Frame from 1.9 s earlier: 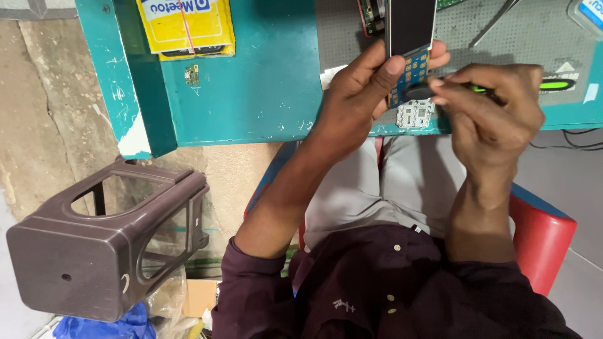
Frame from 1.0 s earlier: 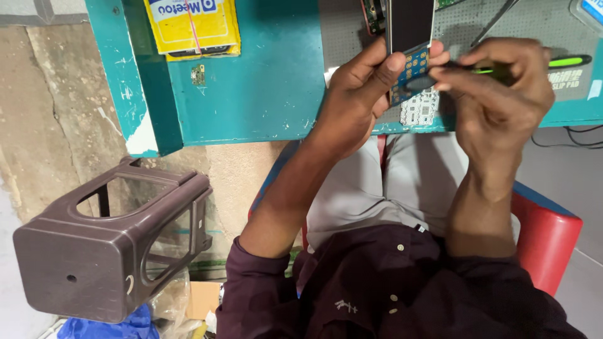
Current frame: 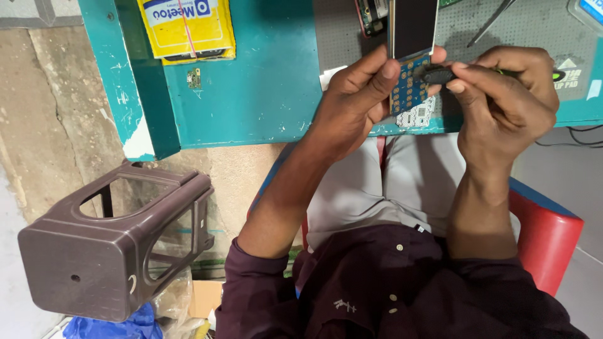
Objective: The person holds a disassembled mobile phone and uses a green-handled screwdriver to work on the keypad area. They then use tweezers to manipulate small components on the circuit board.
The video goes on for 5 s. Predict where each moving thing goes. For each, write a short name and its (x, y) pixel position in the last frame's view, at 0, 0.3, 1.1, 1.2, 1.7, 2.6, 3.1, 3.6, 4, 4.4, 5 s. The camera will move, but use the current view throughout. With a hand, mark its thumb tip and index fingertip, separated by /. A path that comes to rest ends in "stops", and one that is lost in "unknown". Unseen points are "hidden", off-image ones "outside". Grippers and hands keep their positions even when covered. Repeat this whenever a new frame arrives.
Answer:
blue phone circuit board with screen: (413, 45) (417, 48) (423, 52) (424, 53) (425, 55) (427, 57) (426, 57) (423, 55) (418, 51) (415, 48) (430, 60)
green and black toothbrush: (499, 73) (499, 71) (486, 78) (487, 77) (479, 91) (488, 84) (493, 82) (482, 88) stops
left hand: (387, 66)/(418, 53) (387, 64)/(420, 54) (394, 72)/(424, 54) (395, 72)/(426, 54) (395, 75)/(427, 59) (399, 76)/(429, 61) (398, 75)/(427, 59) (393, 71)/(426, 54) (389, 70)/(423, 52) (386, 65)/(421, 50) (405, 78)/(432, 64)
right hand: (446, 79)/(461, 67) (445, 79)/(458, 65) (427, 84)/(440, 74) (433, 84)/(444, 74) (419, 101)/(424, 100) (441, 84)/(440, 84) (447, 83)/(446, 81) (434, 103)/(435, 102) (434, 96)/(440, 94) (431, 93)/(438, 92) (445, 96)/(434, 94)

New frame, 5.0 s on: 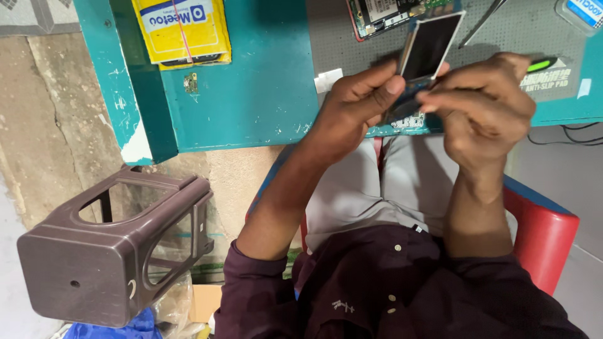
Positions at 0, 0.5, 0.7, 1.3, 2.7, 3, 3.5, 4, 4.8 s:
blue phone circuit board with screen: (423, 62) (420, 60) (422, 63) (424, 64) (407, 55) (412, 61) (403, 55) (402, 52) (397, 47)
green and black toothbrush: (474, 89) (471, 94) (480, 92) (480, 93) (473, 95) (488, 84) (481, 90) (480, 91) (487, 84)
left hand: (399, 80)/(426, 66) (393, 77)/(422, 63) (397, 80)/(423, 68) (396, 79)/(425, 71) (379, 68)/(412, 55) (383, 73)/(417, 65) (376, 70)/(412, 59) (377, 66)/(411, 53) (372, 63)/(405, 47)
right hand: (439, 97)/(428, 95) (437, 105)/(420, 102) (434, 96)/(423, 94) (437, 84)/(426, 89) (432, 112)/(419, 112) (442, 83)/(443, 79) (443, 95)/(439, 96) (433, 97)/(436, 95) (436, 87)/(436, 85)

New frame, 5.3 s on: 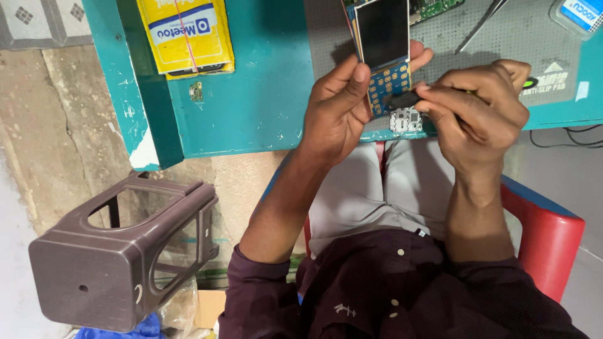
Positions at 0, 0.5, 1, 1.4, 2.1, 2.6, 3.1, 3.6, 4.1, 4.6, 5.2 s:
blue phone circuit board with screen: (386, 49) (389, 48) (393, 50) (391, 47) (390, 48) (390, 48) (395, 52) (392, 55) (388, 58) stops
green and black toothbrush: (466, 93) (485, 104) (480, 73) (472, 73) (483, 73) (471, 81) (471, 63) (470, 64) (475, 63) (477, 58) (483, 51)
left hand: (359, 64)/(396, 49) (364, 66)/(398, 47) (371, 69)/(402, 48) (368, 69)/(400, 47) (368, 65)/(400, 43) (367, 66)/(400, 45) (374, 71)/(404, 54) (370, 76)/(401, 59) (375, 87)/(397, 54) (375, 93)/(397, 53) (371, 81)/(397, 53)
right hand: (407, 104)/(423, 89) (421, 112)/(446, 93) (405, 94)/(453, 52) (402, 90)/(461, 49) (408, 96)/(474, 44) (399, 106)/(464, 53) (406, 89)/(480, 36) (407, 86)/(481, 29) (411, 87)/(488, 22) (408, 89)/(487, 20) (419, 79)/(499, 5)

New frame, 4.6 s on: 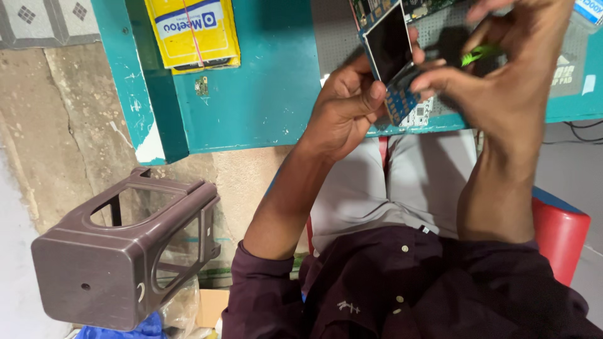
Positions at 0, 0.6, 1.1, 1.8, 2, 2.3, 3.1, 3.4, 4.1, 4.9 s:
blue phone circuit board with screen: (392, 58) (393, 54) (390, 56) (394, 56) (388, 50) (392, 49) (385, 44) (380, 39) (365, 34) (373, 38)
green and black toothbrush: (483, 53) (490, 45) (511, 77) (519, 79) (505, 95) (510, 95) (519, 105) (516, 142) outside hidden
left hand: (381, 88)/(402, 48) (376, 76)/(402, 48) (373, 79)/(403, 56) (375, 81)/(404, 49) (374, 71)/(401, 38) (379, 66)/(402, 38) (370, 63)/(396, 41) (359, 57)/(393, 42) (347, 49)/(377, 26) (353, 52)/(383, 29)
right hand: (413, 84)/(493, 14) (424, 74)/outside (422, 100)/(505, 31) (422, 92)/(502, 29) (419, 96)/(492, 32) (412, 87)/(493, 19) (392, 84)/outside (397, 117)/(466, 51) (538, 10)/outside (514, 40)/(503, 11)

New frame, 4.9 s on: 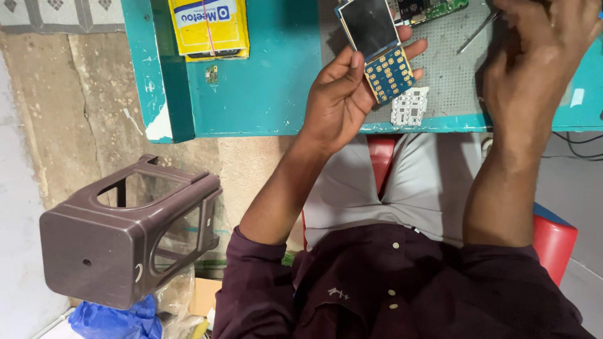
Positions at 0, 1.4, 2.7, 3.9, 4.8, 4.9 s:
blue phone circuit board with screen: (376, 42) (378, 45) (391, 51) (367, 44) (388, 50) (390, 50)
metal tweezers: (491, 20) (594, 22) (498, 97) (518, 84) (501, 78) (502, 78)
left hand: (356, 54)/(386, 34) (361, 58)/(391, 37) (394, 74)/(400, 34) (376, 60)/(369, 26) (393, 71)/(389, 33) (394, 72)/(390, 34)
right hand: (512, 54)/(503, 26) (588, 25)/outside (430, 84)/(481, 82) (457, 78)/(508, 79) (420, 76)/(475, 72) (420, 75)/(474, 73)

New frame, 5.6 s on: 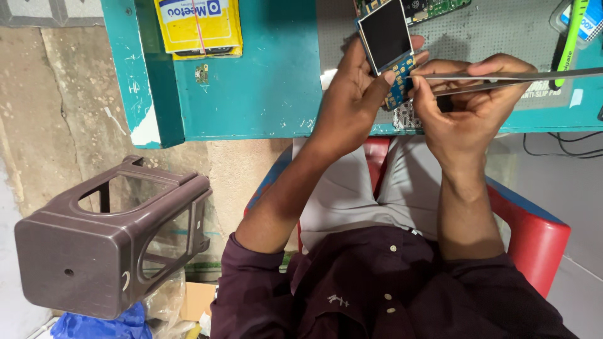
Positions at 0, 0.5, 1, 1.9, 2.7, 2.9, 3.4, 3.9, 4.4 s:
metal tweezers: (511, 78) (511, 81) (509, 84) (507, 85) (506, 84) (507, 83) (506, 83) (505, 91) (505, 92)

